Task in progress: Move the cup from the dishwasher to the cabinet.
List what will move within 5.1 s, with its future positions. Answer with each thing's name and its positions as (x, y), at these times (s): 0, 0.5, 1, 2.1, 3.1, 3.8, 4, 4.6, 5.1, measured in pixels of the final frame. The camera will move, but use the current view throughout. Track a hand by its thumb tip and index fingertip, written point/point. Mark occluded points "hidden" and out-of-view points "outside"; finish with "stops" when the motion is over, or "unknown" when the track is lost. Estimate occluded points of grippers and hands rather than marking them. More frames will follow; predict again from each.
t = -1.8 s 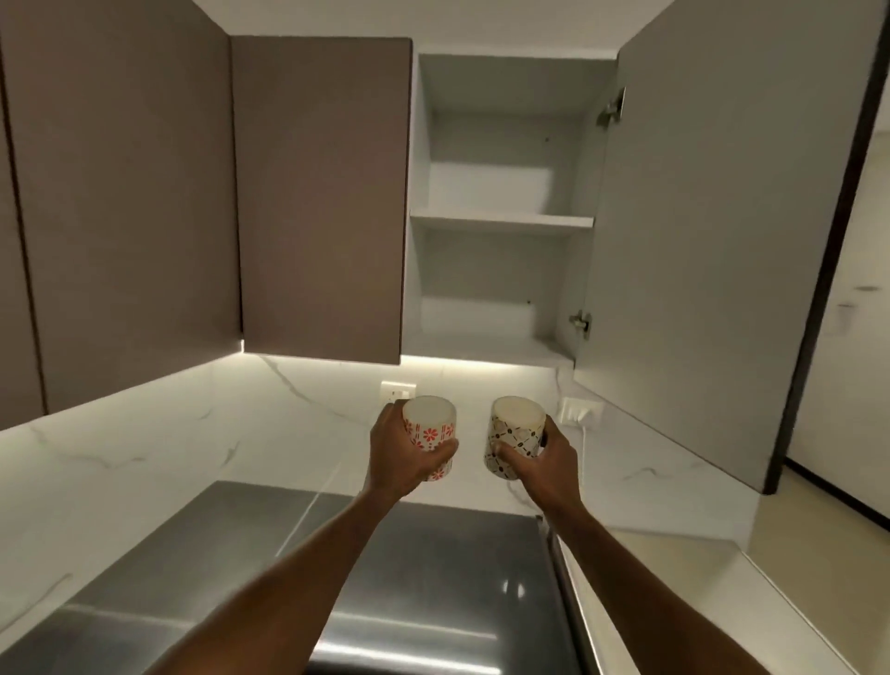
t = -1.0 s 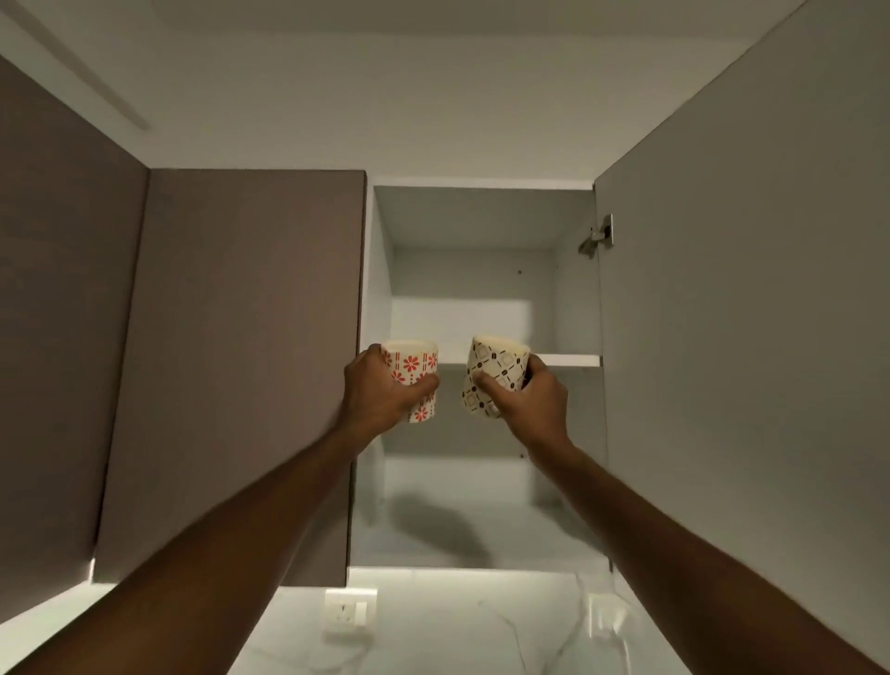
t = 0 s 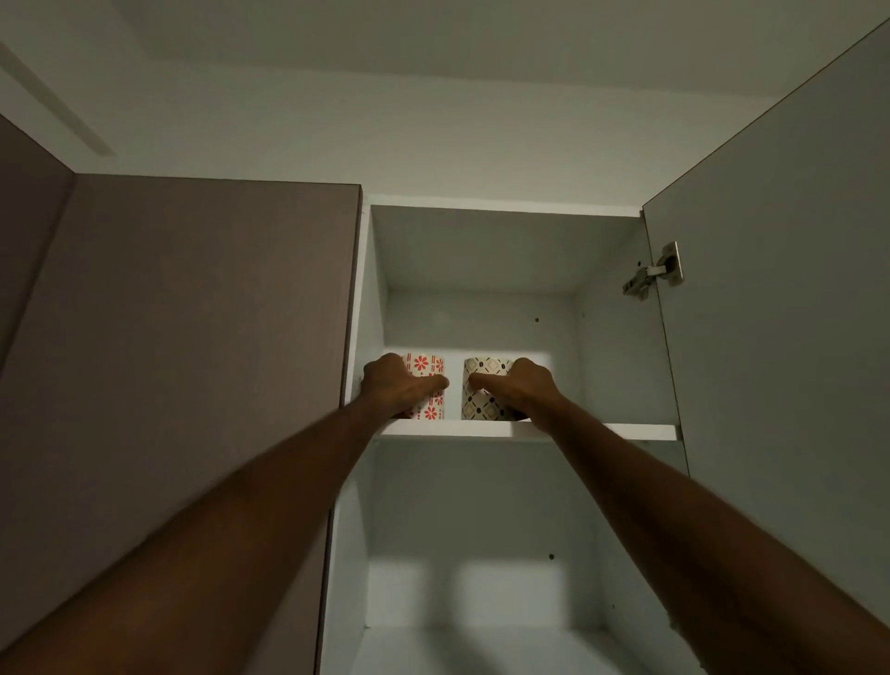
left hand: (443, 379)/(417, 383) (448, 377)/(412, 382) (454, 418)/(428, 357) outside unknown
right hand: (471, 383)/(495, 389) (460, 395)/(502, 384) (488, 411)/(499, 363) outside unknown

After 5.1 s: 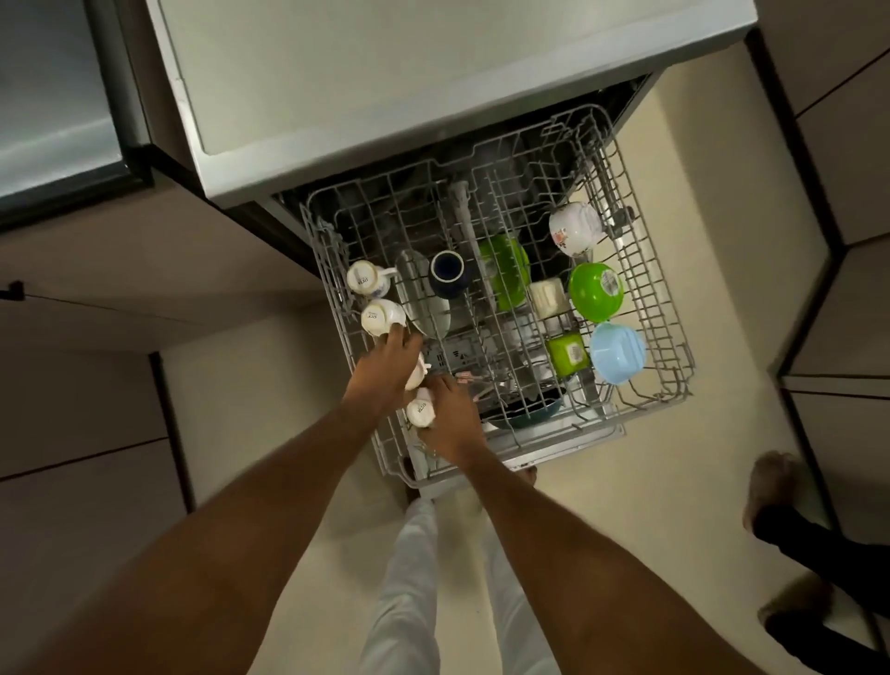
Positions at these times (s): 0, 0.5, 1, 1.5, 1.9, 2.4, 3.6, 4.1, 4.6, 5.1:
small white floral cup with gold rim: (414, 370) (456, 339) (423, 304) hidden hidden hidden hidden hidden hidden hidden
small rounded white cup: (420, 409) (503, 374) (637, 378) hidden hidden hidden hidden hidden hidden hidden
left hand: (408, 397)/(412, 347) (479, 374)/(466, 330) (489, 379)/(455, 285) unknown
right hand: (417, 429)/(423, 389) (475, 399)/(508, 353) (596, 422)/(642, 331) unknown

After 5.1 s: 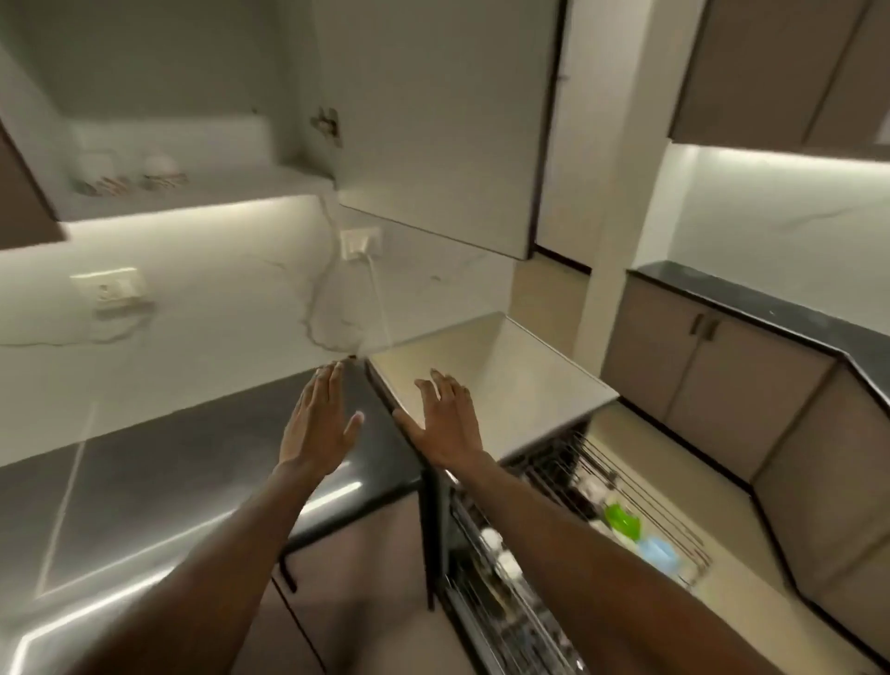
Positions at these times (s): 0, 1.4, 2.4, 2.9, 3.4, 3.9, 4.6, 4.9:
small white cup with handle: (491, 540) (503, 535) (559, 474) (479, 407) (253, 235) (190, 135) (204, 147) (208, 151)
small rounded white cup: (509, 565) (510, 560) (595, 494) (527, 399) (353, 256) (265, 138) (259, 160) (257, 159)
left hand: (358, 415)/(334, 367) (498, 542)/(496, 524) (580, 488)/(554, 472) (503, 422)/(479, 418) (295, 240)/(243, 242) (229, 144)/(185, 141) (230, 150)/(205, 139) (239, 165)/(211, 149)
right hand: (397, 408)/(419, 384) (524, 585)/(516, 552) (594, 505)/(585, 488) (511, 425)/(508, 401) (337, 278)/(346, 235) (251, 152)/(272, 124) (249, 169)/(266, 145) (242, 172)/(269, 146)

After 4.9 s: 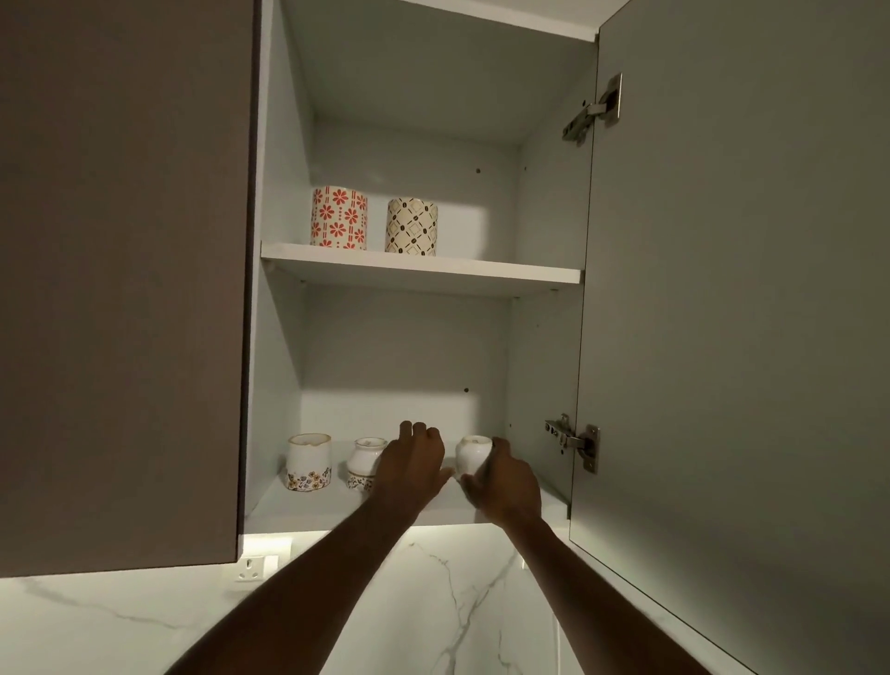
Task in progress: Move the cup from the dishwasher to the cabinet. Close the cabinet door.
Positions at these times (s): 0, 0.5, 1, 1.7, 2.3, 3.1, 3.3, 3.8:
brown cabinet door with paper drawing: (737, 306) (737, 306) (737, 306) (737, 306) (771, 263) (681, 255) (580, 246) (458, 278)
left hand: (455, 468)/(428, 444) (447, 452)/(415, 403) (473, 466)/(415, 386) outside outside unknown
right hand: (455, 475)/(490, 444) (460, 462)/(498, 423) (533, 459)/(550, 392) outside outside outside outside/(604, 338) (256, 409)/(307, 316)

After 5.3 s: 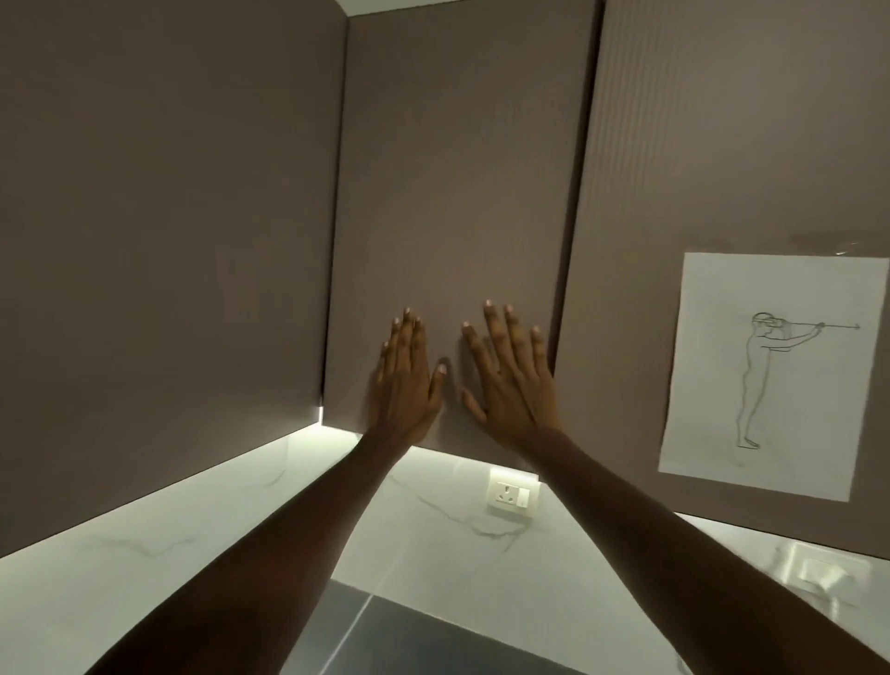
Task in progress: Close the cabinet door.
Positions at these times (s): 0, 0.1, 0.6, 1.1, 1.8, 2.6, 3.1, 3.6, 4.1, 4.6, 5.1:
plain brown cabinet door: (452, 230) (452, 230) (452, 230) (452, 230) (445, 207) (878, 125) outside (793, 249) (789, 230) (812, 270) (812, 270)
left hand: (439, 363)/(415, 325) (410, 374)/(389, 339) (340, 409)/(325, 367) (345, 364)/(309, 333) (345, 369)/(288, 350) (854, 522)/outside outside (858, 495)/(793, 375) (830, 485)/(778, 376) outside/(825, 483) outside
right hand: (463, 378)/(476, 321) (422, 401)/(431, 339) (381, 416)/(362, 364) (368, 409)/(348, 383) (374, 450)/(405, 364) (851, 382)/(882, 328) outside (829, 381)/outside (815, 381)/(872, 314) outside outside

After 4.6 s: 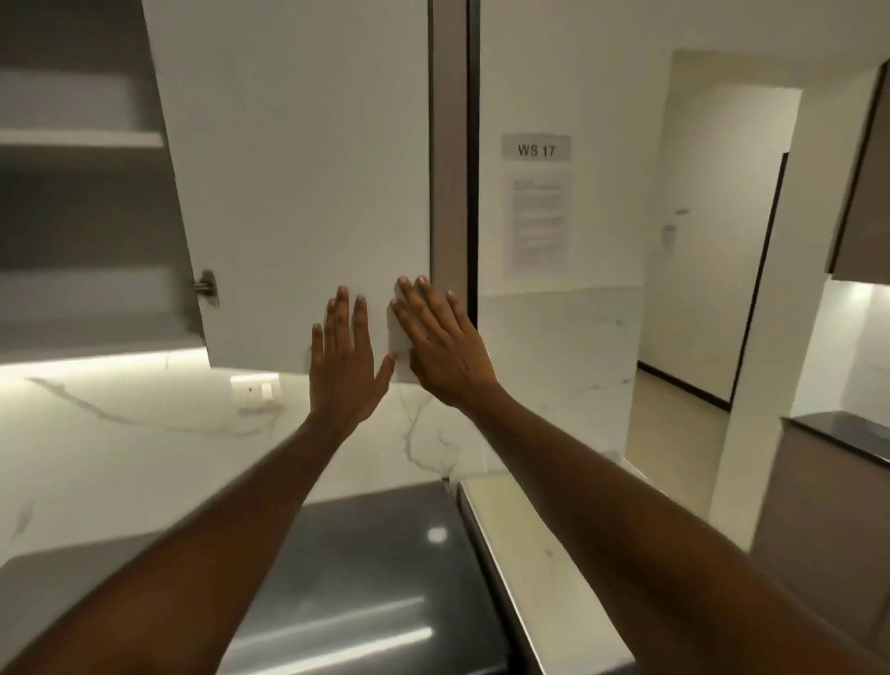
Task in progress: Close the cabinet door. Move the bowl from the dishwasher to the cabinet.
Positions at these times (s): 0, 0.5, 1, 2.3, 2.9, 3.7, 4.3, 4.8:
small cream square bowl: hidden hidden hidden outside outside outside outside (703, 667)
left hand: (394, 350)/(355, 300) (520, 587)/(502, 509) outside outside outside outside outside outside/(682, 636)
right hand: (414, 346)/(404, 296) (574, 626)/(555, 553) outside outside outside outside outside outside/(741, 659)

